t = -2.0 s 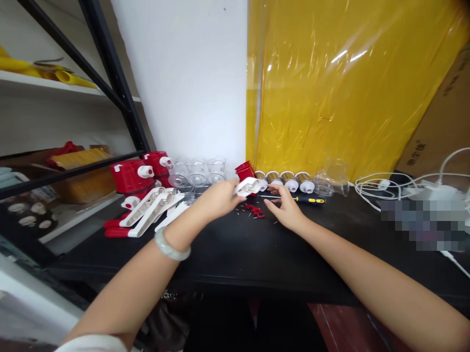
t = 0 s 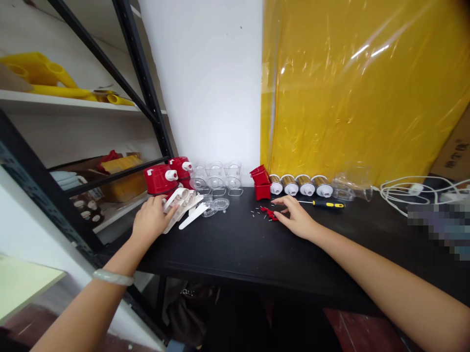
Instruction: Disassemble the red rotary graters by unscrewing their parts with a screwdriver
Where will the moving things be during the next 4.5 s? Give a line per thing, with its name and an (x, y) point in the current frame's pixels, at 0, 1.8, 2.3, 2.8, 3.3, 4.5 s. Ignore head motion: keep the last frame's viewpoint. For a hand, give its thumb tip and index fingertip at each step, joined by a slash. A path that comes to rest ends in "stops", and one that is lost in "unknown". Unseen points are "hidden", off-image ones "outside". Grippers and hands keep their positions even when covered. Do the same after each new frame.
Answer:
clear plastic grater body: (352, 184) (353, 164) (283, 196) (277, 196) (246, 180) (230, 172)
black and yellow screwdriver: (325, 203) (325, 203) (322, 202) (319, 202) (317, 201) (312, 193)
left hand: (177, 206)/(167, 199) (176, 200)/(165, 189) (276, 213)/(281, 193) (264, 212)/(278, 196) (234, 176)/(252, 180) (236, 176)/(230, 177)
right hand: (276, 213)/(271, 204) (355, 140)/(375, 125) (268, 163)/(270, 156) (263, 161)/(260, 164) (311, 203)/(312, 198) (311, 200)/(312, 194)

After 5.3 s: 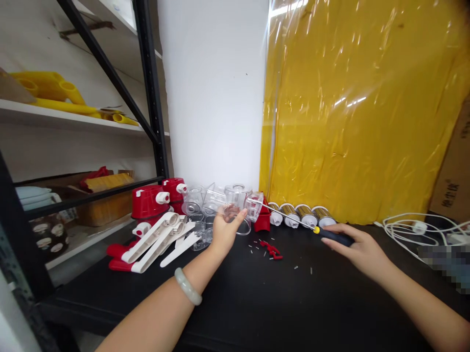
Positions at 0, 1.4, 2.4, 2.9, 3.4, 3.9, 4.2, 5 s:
clear plastic grater body: (238, 205) (238, 206) (247, 210) (239, 203) stops
black and yellow screwdriver: (327, 234) (324, 233) (332, 240) (327, 229) (327, 223) (327, 227) stops
left hand: (244, 211)/(234, 206) (243, 214)/(235, 203) (252, 228)/(238, 208) (247, 217)/(232, 204) stops
right hand: (324, 240)/(322, 232) (336, 236)/(330, 231) (332, 223)/(339, 247) (339, 224)/(342, 222) (346, 220)/(346, 221) (346, 221)/(342, 224) (351, 217)/(342, 224) (357, 219)/(350, 220)

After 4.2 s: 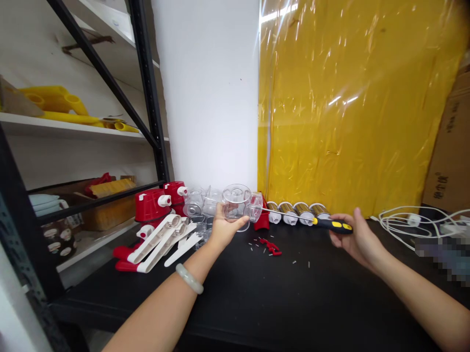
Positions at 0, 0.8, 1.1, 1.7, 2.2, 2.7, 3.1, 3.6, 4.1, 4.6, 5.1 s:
right hand: (343, 212)/(335, 219) (348, 213)/(342, 215) (337, 219)/(338, 217) (343, 216)/(339, 214) (346, 216)/(339, 213) (342, 213)/(335, 219) (344, 215)/(338, 216) (340, 217)/(337, 214) (343, 218)/(338, 214) (342, 213)/(333, 219) (335, 214)/(329, 222)

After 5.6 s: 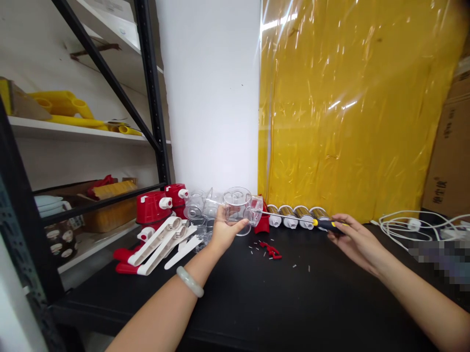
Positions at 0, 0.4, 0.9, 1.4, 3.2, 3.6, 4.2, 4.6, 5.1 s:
black and yellow screwdriver: (322, 224) (321, 229) (320, 232) (320, 232) (331, 216) (331, 216) (334, 222) stops
left hand: (246, 220)/(233, 209) (246, 219)/(233, 208) (247, 220)/(233, 209) (247, 219)/(234, 208) (239, 208)/(247, 213) (244, 214)/(244, 214) (254, 225)/(247, 210) (256, 232)/(247, 212) (254, 229)/(246, 211)
right hand: (336, 223)/(337, 219) (333, 219)/(328, 225) (331, 220)/(327, 229) (327, 240)/(321, 229) (341, 222)/(338, 214) (339, 223)/(338, 215) (345, 218)/(345, 220) (340, 216)/(337, 227) (342, 220)/(346, 229)

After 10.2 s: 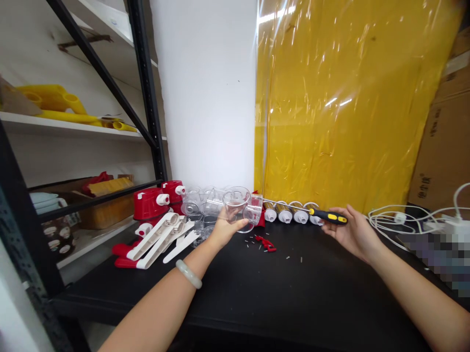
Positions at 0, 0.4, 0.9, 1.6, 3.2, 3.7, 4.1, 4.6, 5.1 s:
clear plastic grater body: (240, 207) (240, 207) (242, 209) (243, 210) (208, 244) (212, 242) (225, 237) (289, 230) (356, 197)
black and yellow screwdriver: (319, 213) (321, 214) (321, 215) (325, 216) (370, 235) (368, 240) (359, 253) (369, 256) (369, 256)
small clear plastic bracket: hidden hidden hidden (256, 211) (259, 238) stops
left hand: (247, 220)/(239, 205) (247, 220)/(239, 205) (248, 220)/(241, 206) (247, 217)/(241, 210) (209, 255)/(200, 235) (217, 259)/(203, 233) (228, 247)/(215, 231) (276, 231)/(275, 232) (249, 238)/(243, 230)
right hand: (340, 208)/(335, 212) (342, 209)/(336, 210) (333, 210)/(334, 217) (337, 213)/(338, 216) (392, 230)/(391, 231) (392, 241)/(386, 243) (376, 266)/(373, 254) (287, 244)/(305, 213) (353, 192)/(374, 181)

